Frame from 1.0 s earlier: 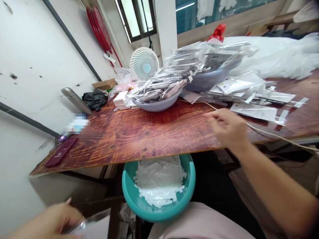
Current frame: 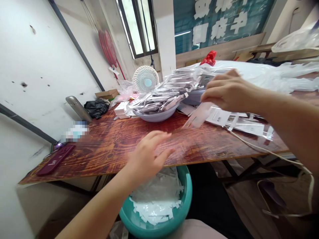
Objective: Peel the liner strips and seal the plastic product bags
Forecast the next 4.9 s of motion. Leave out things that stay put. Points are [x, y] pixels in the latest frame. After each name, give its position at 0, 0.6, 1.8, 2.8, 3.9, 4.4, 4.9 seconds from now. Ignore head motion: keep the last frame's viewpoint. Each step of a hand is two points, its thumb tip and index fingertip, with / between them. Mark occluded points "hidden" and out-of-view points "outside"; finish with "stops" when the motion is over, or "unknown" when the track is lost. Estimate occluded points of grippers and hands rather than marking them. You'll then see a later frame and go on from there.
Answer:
clear product bag with printed card: [198, 116] [179, 149] [168, 153] [165, 164] [156, 158] [151, 159] [149, 160]
white liner strip: hidden [171, 127] [179, 159] [170, 179] [154, 186] hidden hidden
left hand: [173, 148]/[173, 136] [171, 140]/[168, 135] [159, 162]/[162, 160] [163, 182]/[157, 183] [155, 186]/[160, 185] [152, 190]/[158, 190] [153, 189]/[157, 189]
right hand: [209, 99]/[210, 98] [179, 132]/[180, 130] [182, 154]/[178, 153] [178, 173]/[183, 178] [157, 183]/[157, 187] [153, 185]/[157, 188] [157, 186]/[159, 190]

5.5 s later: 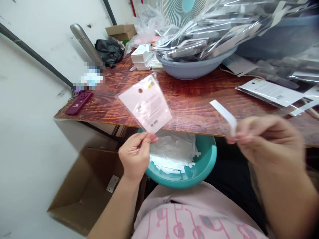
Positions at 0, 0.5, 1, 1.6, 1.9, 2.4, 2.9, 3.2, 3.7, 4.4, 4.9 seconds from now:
clear product bag with printed card: [147, 105] [131, 100] [148, 103] [153, 100] [156, 97] [163, 100] [172, 104] [176, 107] [186, 104] [188, 104] [192, 114]
left hand: [152, 136]/[153, 135] [144, 135]/[142, 135] [152, 139]/[151, 138] [158, 134]/[156, 134] [161, 131]/[161, 130] [167, 132]/[166, 131] [186, 126]/[183, 117] [182, 121]/[179, 114] [181, 118]/[177, 117] [179, 121]/[176, 118] unknown
right hand: [230, 140]/[241, 139] [190, 144]/[189, 142] [189, 127]/[193, 115] [183, 117]/[189, 113] [186, 110]/[193, 107] [193, 108]/[203, 109] [197, 120]/[209, 120] [199, 122]/[216, 112] [203, 116]/[206, 117] [216, 108]/[213, 114] [251, 114]/[234, 119]

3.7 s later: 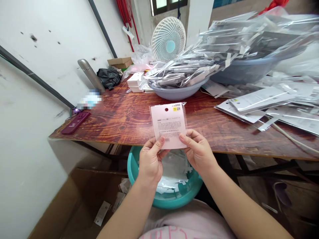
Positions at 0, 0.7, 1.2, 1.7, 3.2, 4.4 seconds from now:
clear product bag with printed card: [168, 125] [171, 124] [175, 132] [179, 141] [171, 131] hidden
clear product bag with printed card: [259, 99] [259, 99] [259, 99] [259, 99] [259, 99] [253, 93]
right hand: [181, 135]/[185, 136] [191, 128]/[191, 133] [213, 134]/[207, 137] [195, 132]/[196, 140] [189, 140]/[186, 140] [299, 72]/[292, 88]

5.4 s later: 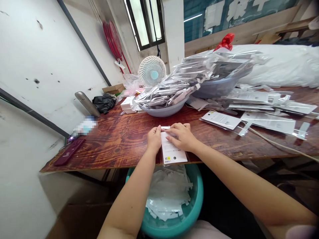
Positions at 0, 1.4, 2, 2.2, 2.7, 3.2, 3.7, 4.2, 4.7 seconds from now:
clear product bag with printed card: [173, 147] [158, 124] [167, 143] [166, 144] [163, 136] [177, 168] [174, 165] stops
white liner strip: [166, 127] hidden [159, 117] [160, 119] [160, 117] [188, 186] [180, 180] stops
right hand: [168, 137]/[166, 133] [165, 133]/[158, 126] [168, 126]/[168, 122] [167, 124]/[169, 125] [169, 122]/[171, 122] [193, 183]/[194, 180] [191, 178]/[193, 175] [189, 174]/[198, 174] [189, 175]/[205, 174]

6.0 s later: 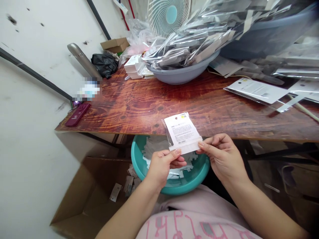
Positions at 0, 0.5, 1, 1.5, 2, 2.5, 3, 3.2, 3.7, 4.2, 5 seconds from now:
clear product bag with printed card: [182, 133] [187, 123] [172, 118] [166, 120] [114, 104] [101, 99] [140, 104] [143, 104] [147, 104] [154, 108] [162, 118]
white liner strip: [186, 147] [177, 155] [179, 156] [182, 157] [185, 158] hidden hidden hidden hidden hidden hidden
left hand: [181, 148]/[181, 157] [175, 155]/[183, 160] [173, 153]/[180, 157] [172, 152]/[179, 157] [129, 135]/[130, 132] [125, 135]/[125, 133] [148, 138]/[149, 136] [151, 136]/[152, 135] [154, 133]/[157, 135] [158, 130]/[160, 134] [165, 129]/[167, 123]
right hand: [201, 143]/[215, 144] [186, 155]/[180, 155] [176, 153]/[180, 156] [178, 154]/[181, 158] [199, 154]/[202, 157] [187, 149]/[182, 150] [181, 130]/[184, 117] [176, 130]/[183, 121] [174, 117]/[180, 114] [174, 116]/[183, 117] [183, 131]/[195, 133]

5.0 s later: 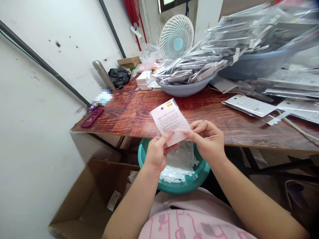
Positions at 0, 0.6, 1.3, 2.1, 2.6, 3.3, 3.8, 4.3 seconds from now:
clear product bag with printed card: [170, 122] [179, 123] [181, 120] [172, 120] hidden hidden hidden hidden
clear product bag with printed card: [250, 106] [250, 106] [250, 106] [250, 106] [256, 106] [196, 129] [198, 140] [200, 139]
left hand: [172, 131]/[173, 127] [178, 135]/[181, 131] [166, 131]/[168, 130] [158, 134]/[158, 135] unknown
right hand: [186, 133]/[196, 135] [192, 126]/[196, 131] [200, 123]/[197, 128] [190, 130]/[186, 131] [259, 116]/[263, 113] [239, 116]/[229, 117] [227, 119]/[215, 119] [197, 121]/[193, 117]

